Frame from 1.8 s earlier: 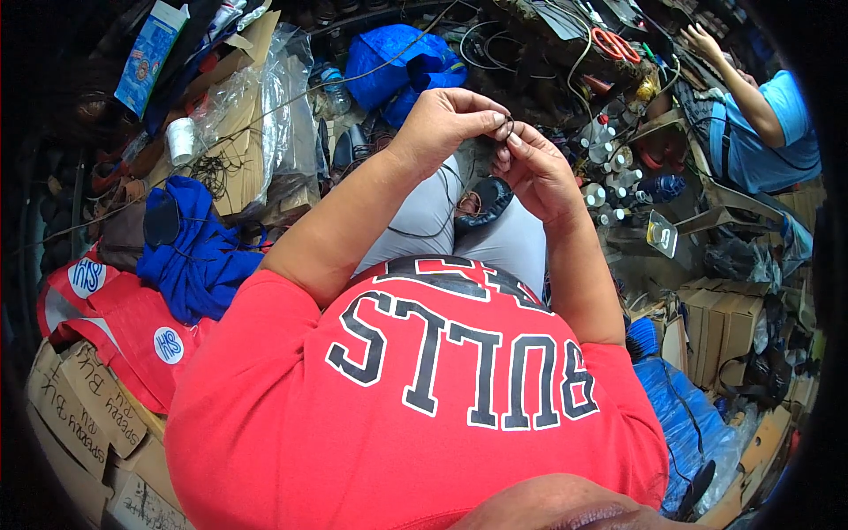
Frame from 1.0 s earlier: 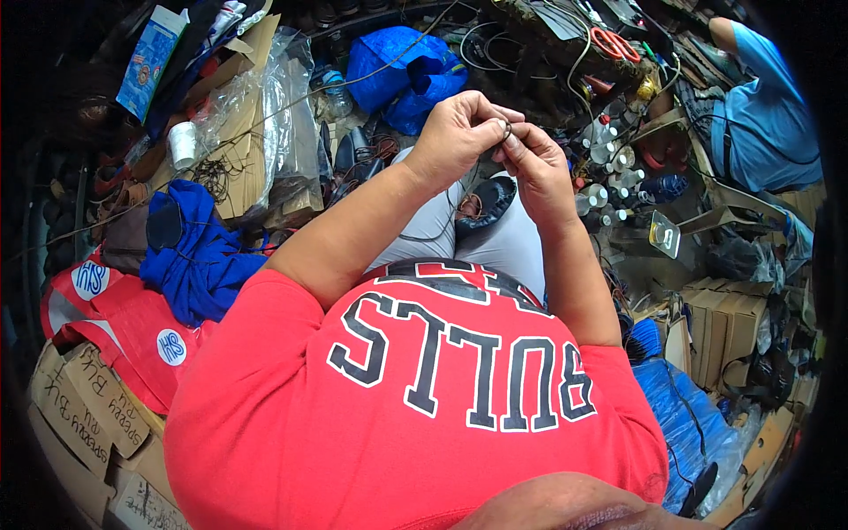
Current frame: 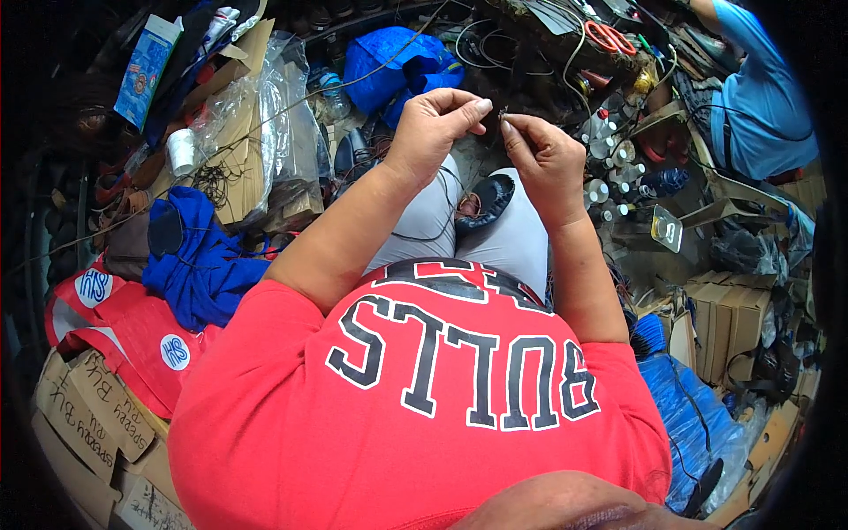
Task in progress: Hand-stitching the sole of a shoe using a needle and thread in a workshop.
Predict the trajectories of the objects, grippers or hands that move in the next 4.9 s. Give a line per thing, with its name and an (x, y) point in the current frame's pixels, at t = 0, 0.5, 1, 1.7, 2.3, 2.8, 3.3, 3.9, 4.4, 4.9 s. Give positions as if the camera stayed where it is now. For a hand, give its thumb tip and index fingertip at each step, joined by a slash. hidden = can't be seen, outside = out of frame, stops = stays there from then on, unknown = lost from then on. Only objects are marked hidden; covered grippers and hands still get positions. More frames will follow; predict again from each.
dark stitching thread: (502, 114) (499, 117) (498, 123) (507, 126) (506, 125) (512, 109) (507, 96) (477, 91) (484, 137) (488, 133)
left hand: (482, 106)/(487, 104) (492, 116)/(495, 109) (487, 111)/(499, 97) (502, 127)/(494, 124) (500, 124)/(490, 125) (506, 109)/(506, 128) (500, 95)/(499, 112) (465, 81)/(462, 101) (475, 129)/(470, 145) (483, 135)/(478, 157)
right hand: (507, 130)/(508, 124) (504, 129)/(502, 123) (510, 131)/(498, 130) (515, 132)/(502, 135) (513, 131)/(508, 136) (514, 119)/(519, 127) (510, 106)/(511, 106) (495, 142)/(479, 145) (530, 136)/(516, 140) (491, 147)/(491, 145)

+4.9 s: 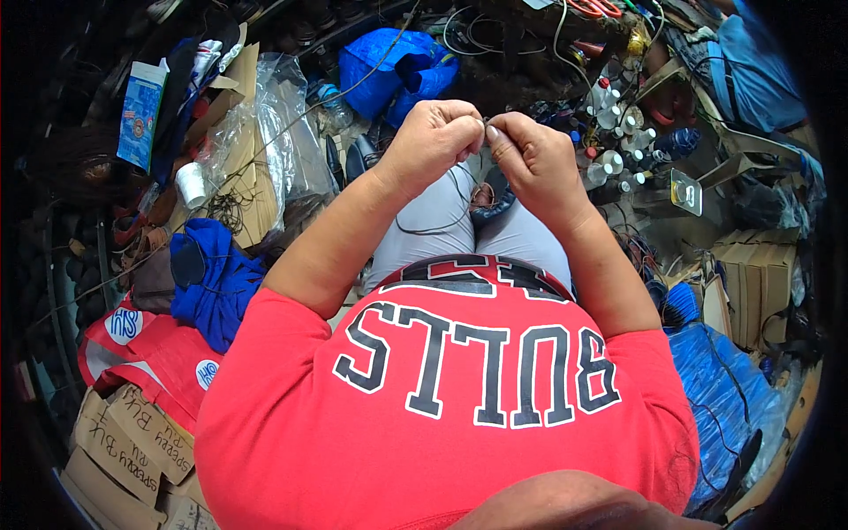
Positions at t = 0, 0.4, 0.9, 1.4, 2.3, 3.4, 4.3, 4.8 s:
dark stitching thread: (485, 122) (481, 113) (484, 104) (490, 102) (486, 110) (488, 113) (497, 112) (505, 109)
left hand: (480, 125)/(479, 147) (476, 117)/(485, 137) (463, 105)/(477, 115) (475, 107)/(476, 94) (483, 119)/(479, 110) (479, 114)/(476, 108) (494, 112)/(490, 110) (487, 103)/(495, 100)
right hand: (491, 136)/(491, 134) (485, 126)/(488, 125) (492, 117)/(494, 115) (493, 115)/(497, 113) (499, 120)/(495, 110) (523, 114)/(518, 105) (503, 124)/(490, 121) (514, 118)/(496, 120)

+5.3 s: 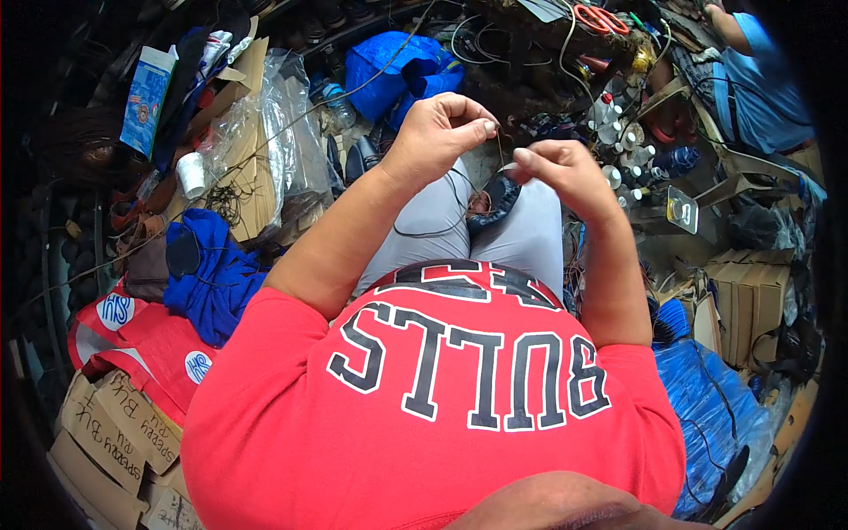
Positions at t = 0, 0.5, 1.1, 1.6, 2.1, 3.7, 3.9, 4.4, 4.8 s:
dark stitching thread: (500, 132) (497, 133) (504, 132) (511, 128) (502, 118) (500, 124) (505, 125) (499, 120) (517, 125)
left hand: (492, 125)/(492, 121) (493, 131)/(494, 131) (496, 133)/(494, 129) (500, 131)/(500, 129) (492, 120)/(487, 120) (488, 116)/(495, 102) (492, 119)/(495, 107) (490, 115)/(487, 108) (469, 133)/(465, 139)
right hand: (519, 148)/(515, 160) (511, 136)/(510, 128) (515, 137)/(515, 137) (518, 141)/(500, 137) (500, 136)/(497, 129) (508, 130)/(499, 128) (512, 132)/(501, 135) (534, 129)/(495, 139) (577, 120)/(572, 125)

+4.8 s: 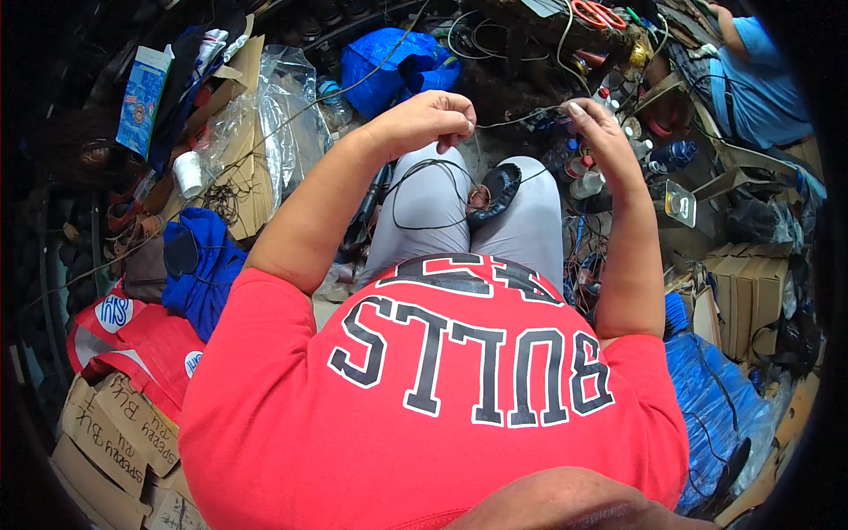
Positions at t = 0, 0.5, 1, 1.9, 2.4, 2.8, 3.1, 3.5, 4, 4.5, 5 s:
dark stitching thread: (514, 121) (495, 122) (493, 104) (487, 97) (487, 105) (490, 117) (496, 117) (501, 111) (502, 115) (501, 104) (510, 121)
left hand: (466, 129)/(462, 135) (493, 123)/(494, 130) (488, 107)/(489, 117) (482, 100)/(483, 93) (480, 103)/(480, 98) (489, 116)/(487, 114) (490, 114)/(489, 111) (488, 107)/(496, 104) stops
right hand: (573, 115)/(568, 119) (502, 135)/(503, 131) (497, 115)/(500, 117) (491, 111)/(493, 109) (493, 114)/(489, 113) (497, 128)/(495, 129) (502, 124)/(492, 130) (514, 119)/(499, 126) (510, 119)/(494, 127) (508, 113)/(495, 120) (541, 122)/(521, 123)

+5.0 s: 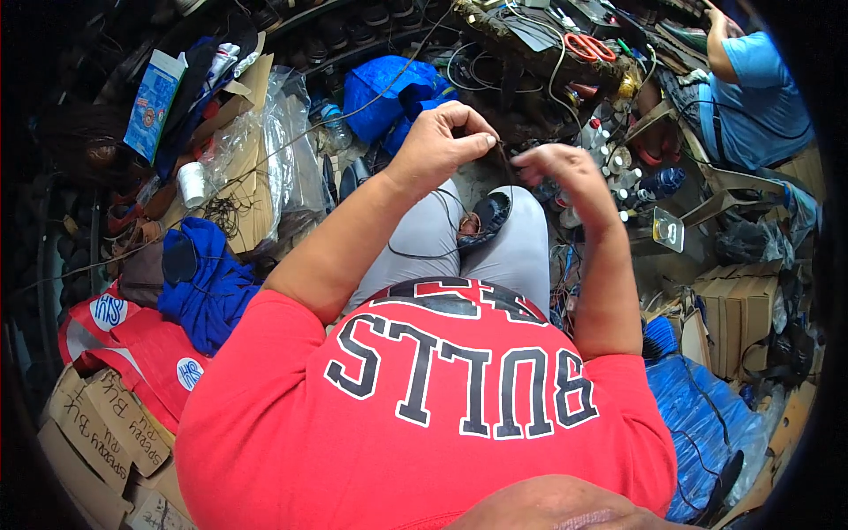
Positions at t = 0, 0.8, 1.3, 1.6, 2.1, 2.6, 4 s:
left hand: (488, 137)/(490, 135) (488, 143)/(486, 145) (493, 139)/(500, 129) (496, 143)/(499, 136) (493, 142)/(496, 139) (497, 130)/(503, 128) (505, 131)/(508, 128)
right hand: (533, 152)/(515, 153) (530, 140)/(509, 135) (505, 151)/(493, 148) (502, 151)/(492, 148) (497, 157)/(489, 153) (504, 147)/(497, 141) (508, 146)/(501, 140)

